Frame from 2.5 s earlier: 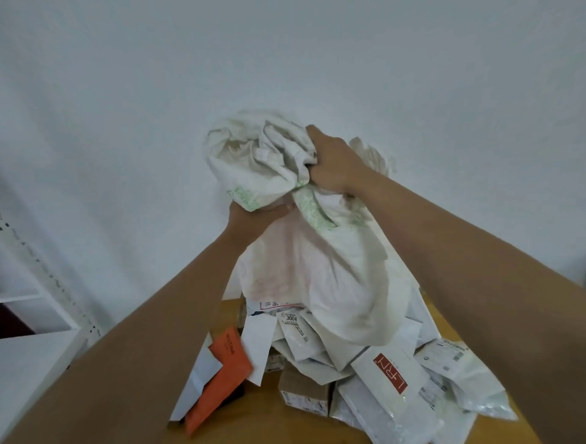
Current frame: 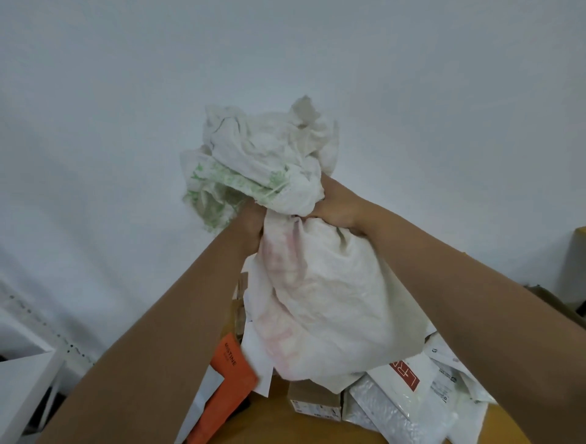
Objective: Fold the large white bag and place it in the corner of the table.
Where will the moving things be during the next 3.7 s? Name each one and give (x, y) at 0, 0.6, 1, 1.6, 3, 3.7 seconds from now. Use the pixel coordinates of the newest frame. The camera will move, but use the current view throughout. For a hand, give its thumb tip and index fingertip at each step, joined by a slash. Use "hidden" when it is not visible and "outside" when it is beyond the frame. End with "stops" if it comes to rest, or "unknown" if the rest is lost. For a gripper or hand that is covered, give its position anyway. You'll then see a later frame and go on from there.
large white woven bag: (302, 243) (281, 192) (274, 209) (271, 190) (294, 238) (306, 261)
left hand: (276, 197)/(286, 200) (279, 194)/(269, 184) (268, 200)/(246, 180) (261, 206)/(245, 188) (302, 206)/(296, 181) (297, 188)/(282, 160)
right hand: (292, 212)/(292, 175) (290, 189)/(295, 162) (279, 200)/(281, 176) (283, 201)/(284, 174) (310, 174)/(332, 138) (308, 178)/(316, 149)

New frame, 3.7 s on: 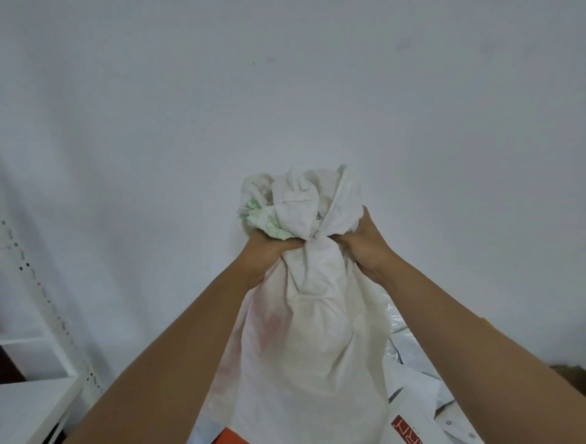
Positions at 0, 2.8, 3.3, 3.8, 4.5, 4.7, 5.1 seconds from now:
large white woven bag: (309, 302) (285, 301) (300, 263) (307, 268) (307, 295) (304, 293) (292, 319)
right hand: (314, 233)/(323, 211) (299, 286)/(308, 282) (302, 254)/(317, 202) (299, 223)/(306, 223) (310, 223)/(314, 232) (324, 233)/(353, 203) (319, 285)/(322, 227)

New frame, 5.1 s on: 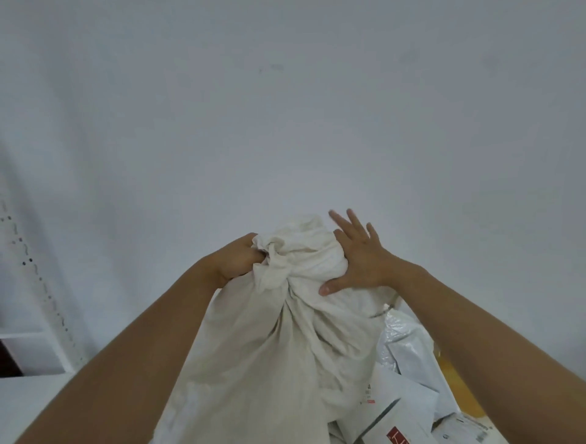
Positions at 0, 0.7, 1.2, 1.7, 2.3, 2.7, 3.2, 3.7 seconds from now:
large white woven bag: (288, 325) (281, 333) (307, 312) (298, 309) (303, 314) (294, 319) (300, 308) (323, 301)
left hand: (270, 263)/(265, 263) (273, 257)/(273, 261) (286, 272)/(275, 238) (268, 254)/(255, 242) (312, 282)/(286, 226) (294, 269)/(291, 233) (279, 259)/(259, 242) (306, 286)/(291, 249)
right hand: (317, 292)/(322, 233) (310, 297)/(302, 271) (310, 255)/(305, 246) (295, 265)/(296, 251) (313, 265)/(310, 259) (312, 286)/(307, 270) (295, 255)/(294, 252) (310, 265)/(307, 243)

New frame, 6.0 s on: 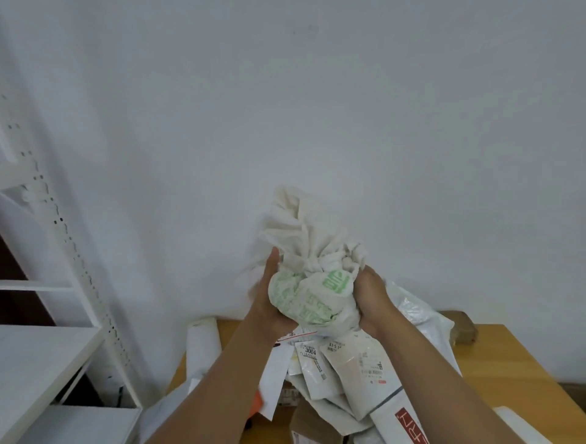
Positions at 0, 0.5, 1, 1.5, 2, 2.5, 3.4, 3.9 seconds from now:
large white woven bag: (311, 265) (308, 282) (287, 295) (276, 304) (184, 363) (162, 375) (195, 318) (162, 323)
right hand: (338, 267)/(322, 264) (353, 298)/(360, 294) (314, 367)/(328, 307) (365, 325)/(347, 315) (237, 353)/(225, 338) (190, 378)/(183, 343) (236, 334)/(228, 317) (209, 357)/(212, 336)

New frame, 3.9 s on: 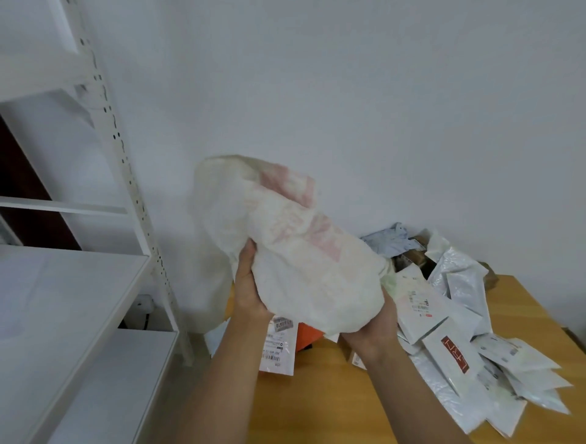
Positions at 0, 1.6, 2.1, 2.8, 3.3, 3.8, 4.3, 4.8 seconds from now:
large white woven bag: (293, 247) (278, 242) (287, 251) (286, 218) (319, 239) (327, 253) (323, 281) (340, 251)
left hand: (256, 237)/(273, 229) (248, 244)/(260, 248) unknown
right hand: (363, 279)/(345, 262) (333, 261)/(319, 243) (339, 286)/(309, 270) (351, 246)/(319, 254) (343, 267)/(331, 260) (359, 248)/(386, 243) (340, 265)/(359, 234) (361, 233)/(349, 208)

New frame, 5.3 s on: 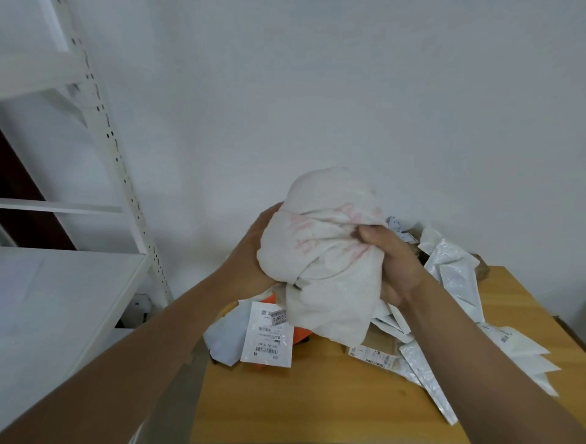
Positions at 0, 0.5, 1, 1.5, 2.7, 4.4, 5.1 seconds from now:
large white woven bag: (325, 252) (321, 256) (347, 250) (338, 234) (411, 285) hidden (566, 290)
left hand: (303, 272)/(295, 220) (282, 249)/(272, 226) (319, 255)/(316, 253) (308, 230)/(299, 200) (396, 320)/(366, 264) unknown
right hand: (353, 233)/(320, 213) (344, 274)/(323, 229) (362, 225)/(323, 208) (374, 215)/(363, 228) (448, 280)/(408, 256) unknown

